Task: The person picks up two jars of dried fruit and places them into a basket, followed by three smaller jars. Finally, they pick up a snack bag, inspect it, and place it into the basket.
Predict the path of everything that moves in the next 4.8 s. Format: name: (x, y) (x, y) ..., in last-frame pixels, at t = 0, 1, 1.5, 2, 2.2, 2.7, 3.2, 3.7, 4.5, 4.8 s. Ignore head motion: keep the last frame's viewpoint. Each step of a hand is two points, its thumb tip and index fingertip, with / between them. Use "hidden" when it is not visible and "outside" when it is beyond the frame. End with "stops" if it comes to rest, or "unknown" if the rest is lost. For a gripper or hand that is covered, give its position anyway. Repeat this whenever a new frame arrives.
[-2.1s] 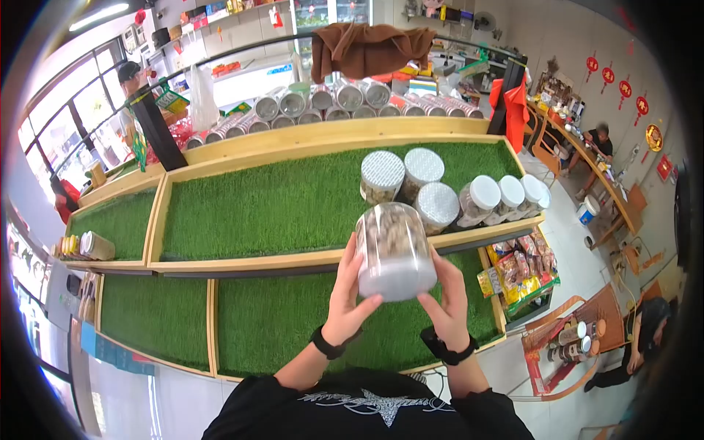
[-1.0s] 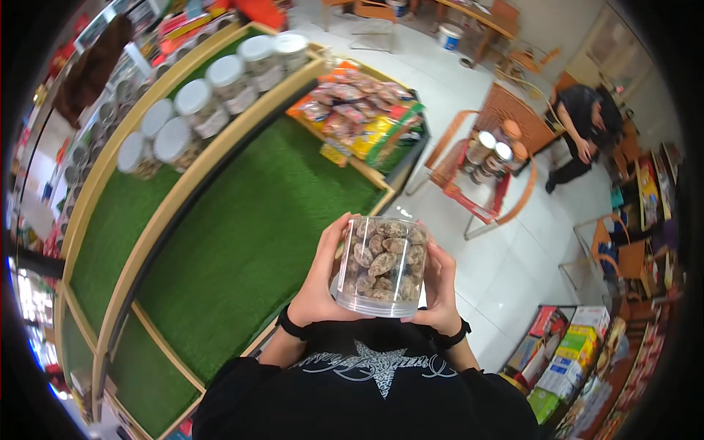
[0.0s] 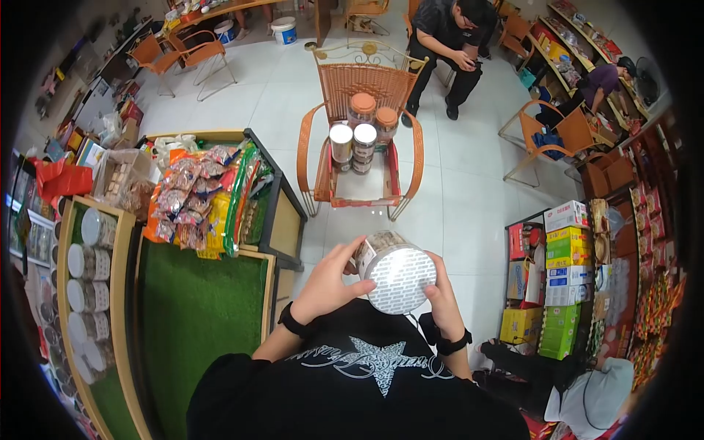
clear dried fruit jar with patterned lid: (395, 272) (387, 165) (382, 173) (382, 164) stops
left hand: (372, 288)/(362, 237) (383, 164)/(376, 139) (380, 180)/(372, 174) (383, 180)/(383, 180) (381, 179)/(384, 177) (380, 173)/(381, 178) (323, 163)/(320, 163) (304, 356)/(286, 351) (279, 428)/(267, 427) (228, 423)/(220, 419)
right hand: (425, 287)/(424, 252) (392, 160)/(400, 160) (385, 167)/(392, 159) (384, 170)/(384, 170) (388, 172)/(388, 174) (390, 167)/(391, 172) (372, 162)/(383, 169) (311, 255)/(311, 255) (232, 346)/(231, 342) (181, 335)/(181, 332)

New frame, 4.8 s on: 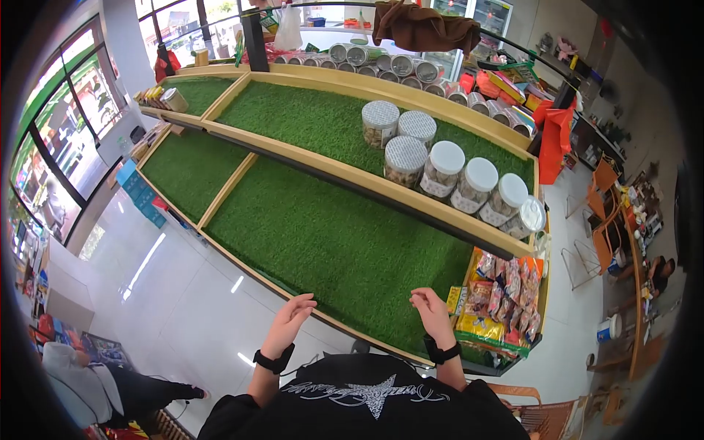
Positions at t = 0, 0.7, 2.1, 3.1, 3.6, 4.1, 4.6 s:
clear dried fruit jar with patterned lid: (405, 161) (405, 161) (359, 185) outside outside outside outside
left hand: (308, 311)/(311, 297) (333, 229)/(343, 219) (325, 206)/(354, 166) outside outside outside outside
right hand: (414, 298)/(414, 294) (415, 245)/(419, 236) (354, 225)/(392, 208) outside outside outside outside

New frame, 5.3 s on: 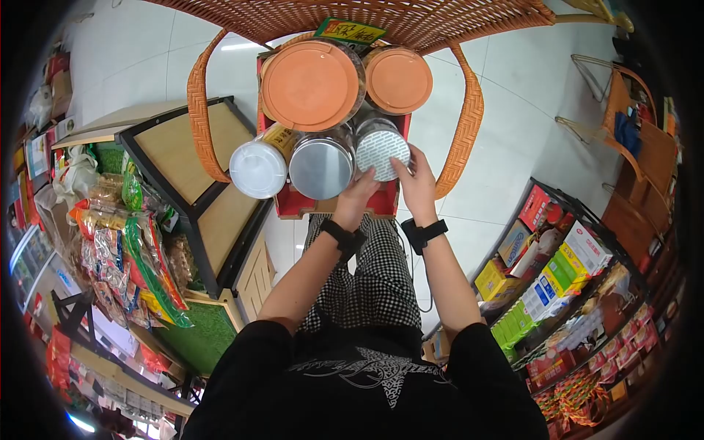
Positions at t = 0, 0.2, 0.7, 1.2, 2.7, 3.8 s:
left hand: (371, 171)/(367, 154) (372, 169)/(366, 152) (371, 167)/(373, 153) (372, 159)/(375, 148) (374, 150)/(377, 141) (363, 164)/(365, 156)
right hand: (394, 161)/(406, 145) (390, 163)/(397, 159) (397, 156)/(385, 148) (398, 150)/(387, 142) (398, 142)/(388, 132) (401, 157)/(396, 145)

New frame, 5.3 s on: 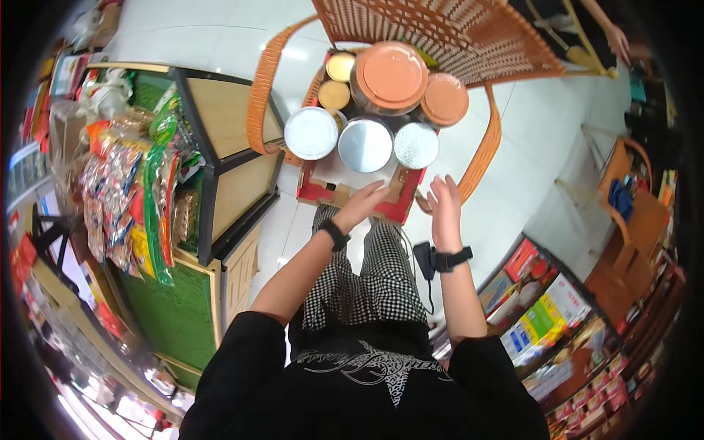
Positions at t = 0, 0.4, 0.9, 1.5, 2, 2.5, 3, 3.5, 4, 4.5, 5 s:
clear dried fruit jar with patterned lid: hidden hidden (100, 365) (100, 365) (100, 365) (100, 365) (100, 365) (100, 365) (101, 368) (133, 408) (153, 419)
left hand: (385, 191)/(382, 182) (301, 282)/(299, 256) (265, 418)/(255, 407) (271, 431)/(265, 425) (225, 423)/(220, 417) (186, 402)/(182, 396) (144, 413)/(138, 405) (109, 383)/(106, 368) (112, 380)/(103, 370) (151, 418)/(136, 415) (170, 430)/(146, 415)
right hand: (440, 178)/(442, 176) (421, 250)/(419, 226) (253, 391)/(239, 378) (247, 419)/(239, 413) (193, 404)/(186, 398) (162, 387)/(158, 381) (127, 406)/(118, 399) (103, 378)/(97, 361) (111, 385)/(97, 370) (144, 422)/(125, 413) (170, 433)/(151, 433)

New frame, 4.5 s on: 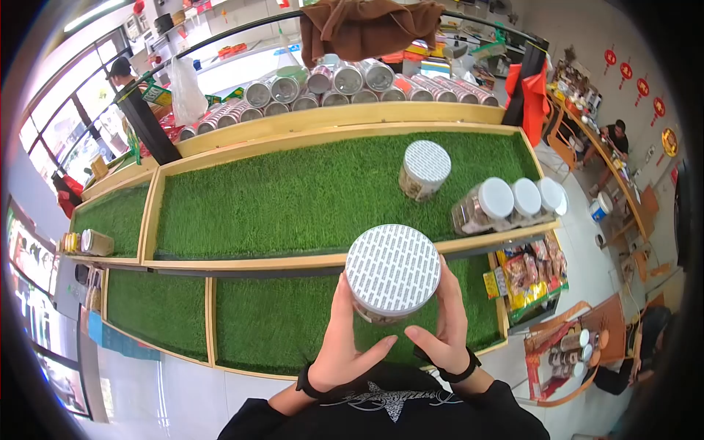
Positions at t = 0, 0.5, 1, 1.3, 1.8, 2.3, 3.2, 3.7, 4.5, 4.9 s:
clear dried fruit jar with patterned lid: (392, 275) (410, 347) (506, 435) outside hidden (597, 427) (580, 381) (578, 371) (588, 364) (587, 366)
left hand: (388, 338)/(339, 274) (405, 401)/(368, 316) outside/(523, 398) outside unknown
right hand: (409, 326)/(441, 259) (409, 405)/(452, 363) outside/(550, 430) outside unknown

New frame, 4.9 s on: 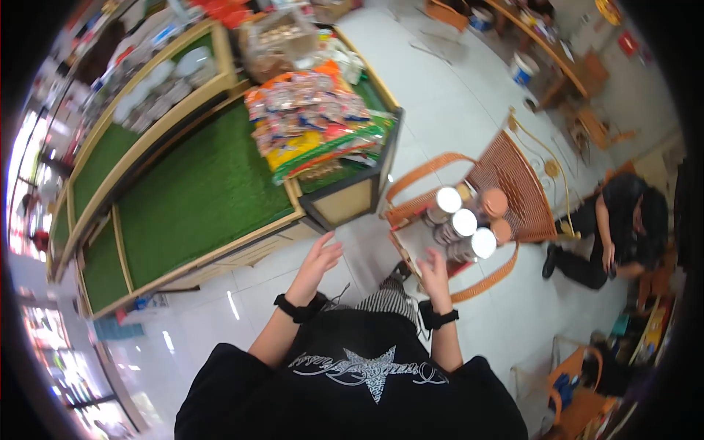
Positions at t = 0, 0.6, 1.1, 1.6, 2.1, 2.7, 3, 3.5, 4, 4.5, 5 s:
clear dried fruit jar with patterned lid: (129, 110) (129, 110) (129, 110) (129, 110) (129, 110) (129, 110) (129, 110) (129, 108) (91, 144) (105, 195) (126, 230)
left hand: (332, 250)/(332, 234) (190, 350)/(193, 337) (155, 317)/(159, 307) (130, 251)/(134, 245) (114, 224)/(119, 217) (87, 189)/(93, 175) (97, 136)/(110, 125) (117, 121)/(123, 113) (93, 168)/(75, 151) (97, 218)/(100, 185) (115, 252)/(117, 206)
right hand: (417, 262)/(427, 249) (264, 287)/(262, 270) (205, 245)/(205, 233) (163, 199)/(165, 192) (162, 196)/(166, 189) (99, 169)/(105, 144) (111, 123)/(130, 107) (122, 114)/(135, 98) (84, 169)/(91, 136) (102, 218)/(100, 186) (118, 255)/(131, 226)

